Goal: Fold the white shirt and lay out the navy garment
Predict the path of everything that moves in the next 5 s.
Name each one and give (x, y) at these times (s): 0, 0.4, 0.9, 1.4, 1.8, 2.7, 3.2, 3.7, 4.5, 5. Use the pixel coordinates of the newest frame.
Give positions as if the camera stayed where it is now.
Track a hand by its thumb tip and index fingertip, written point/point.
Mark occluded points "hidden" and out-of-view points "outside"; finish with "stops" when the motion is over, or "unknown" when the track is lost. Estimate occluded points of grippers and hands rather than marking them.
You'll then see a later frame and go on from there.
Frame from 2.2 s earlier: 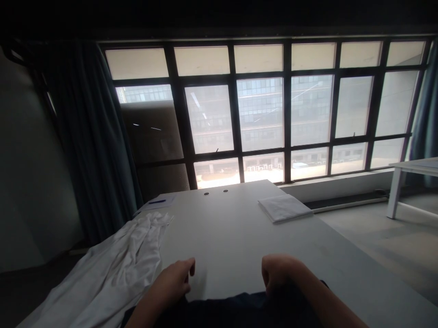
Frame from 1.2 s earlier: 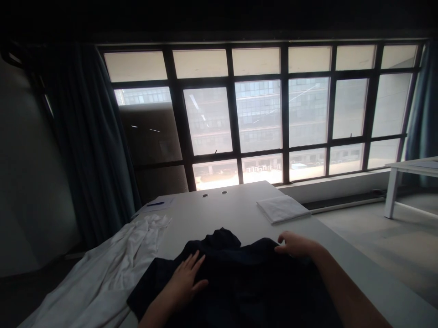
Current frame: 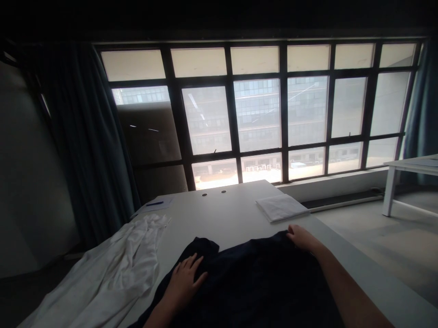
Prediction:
navy garment: (245, 290) (246, 290) (246, 290) (246, 288) (246, 290) (249, 288) (245, 294) (243, 288) (244, 280) (245, 278)
left hand: (206, 273)/(202, 257) (200, 264)/(199, 263) (196, 263)/(203, 264) (191, 269)/(203, 257) (195, 267)/(200, 260) (203, 269)/(200, 259) (201, 272)/(196, 255) (202, 292)/(198, 263) (207, 276)/(204, 256) (211, 276)/(210, 261)
right hand: (288, 235)/(288, 235) (290, 228)/(294, 232) (284, 236)/(282, 231) (280, 231)/(280, 230) (275, 233)/(278, 242) (287, 220)/(286, 219) (260, 246)/(264, 240) (269, 254)/(271, 236) (263, 252)/(270, 239) (265, 243)/(269, 231)

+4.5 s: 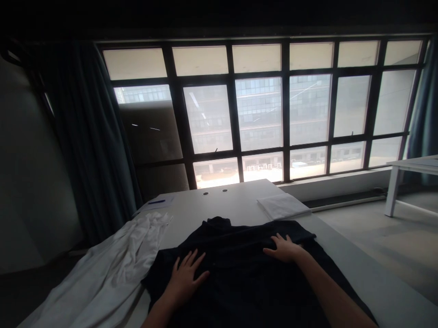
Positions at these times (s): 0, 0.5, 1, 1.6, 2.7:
navy garment: (245, 278) (246, 275) (246, 269) (246, 269) (246, 256)
left hand: (209, 273)/(205, 254) (212, 273)/(212, 259) (213, 273)/(208, 255) (229, 293)/(213, 267) (240, 317)/(241, 293)
right hand: (264, 250)/(271, 238) (266, 242)/(270, 230) (288, 252)/(293, 239) (267, 286)/(269, 263) (303, 257)/(288, 250)

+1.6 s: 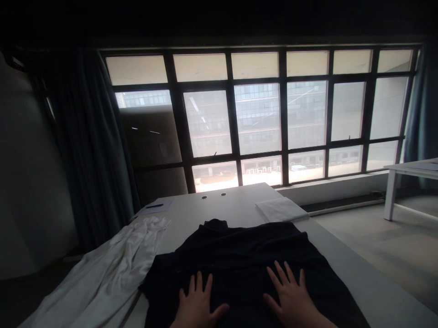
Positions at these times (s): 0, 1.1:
navy garment: (243, 275) (243, 262)
left hand: (225, 300)/(210, 274) (236, 325)/(238, 301)
right hand: (264, 293)/(267, 269) (300, 262)/(286, 255)

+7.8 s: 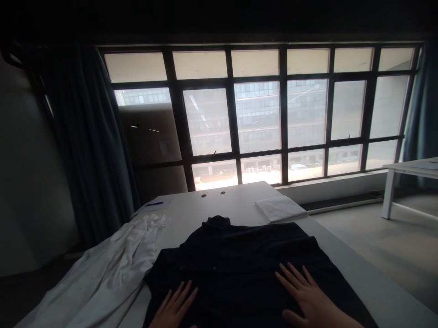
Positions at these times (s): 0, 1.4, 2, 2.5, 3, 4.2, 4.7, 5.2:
navy garment: (245, 276) (242, 282) stops
left hand: outside/(200, 289) (207, 260)/(199, 252) (207, 259)/(200, 248) (220, 270)/(216, 252) unknown
right hand: (286, 314)/(275, 274) (264, 244)/(268, 236) (268, 242)/(271, 232) (260, 247)/(256, 242) (269, 243)/(274, 231) (312, 247)/(314, 242) (278, 241)/(279, 232) (275, 237)/(278, 228)

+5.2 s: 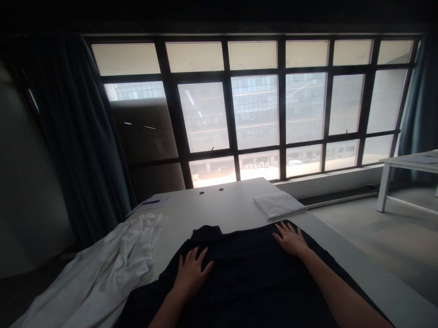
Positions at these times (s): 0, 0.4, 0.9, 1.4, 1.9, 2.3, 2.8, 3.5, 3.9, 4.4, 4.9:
left hand: (213, 262)/(206, 248) (208, 260)/(201, 245) (198, 256)/(191, 245) (193, 239)/(186, 237) (194, 242)/(193, 239) (194, 242)/(198, 237) (201, 237)/(195, 239) (192, 258)/(199, 250) (194, 249)/(199, 242) (191, 244)/(195, 237) (189, 243)/(193, 237)
right hand: (273, 234)/(276, 224) (276, 234)/(276, 224) (261, 241)/(265, 230) (262, 242)/(264, 231) unknown

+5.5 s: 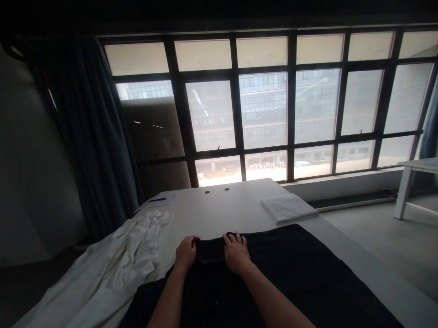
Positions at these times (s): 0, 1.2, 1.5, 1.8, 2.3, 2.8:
left hand: (194, 243)/(199, 240) (213, 245)/(213, 243) (221, 251)/(215, 239) (222, 250)/(214, 237) (222, 251)/(215, 237) (220, 247)/(214, 235)
right hand: (225, 247)/(224, 235) (222, 248)/(223, 239) (224, 249)/(226, 237) (233, 243)/(238, 233) (316, 228)/(316, 217) (294, 263)/(296, 246)

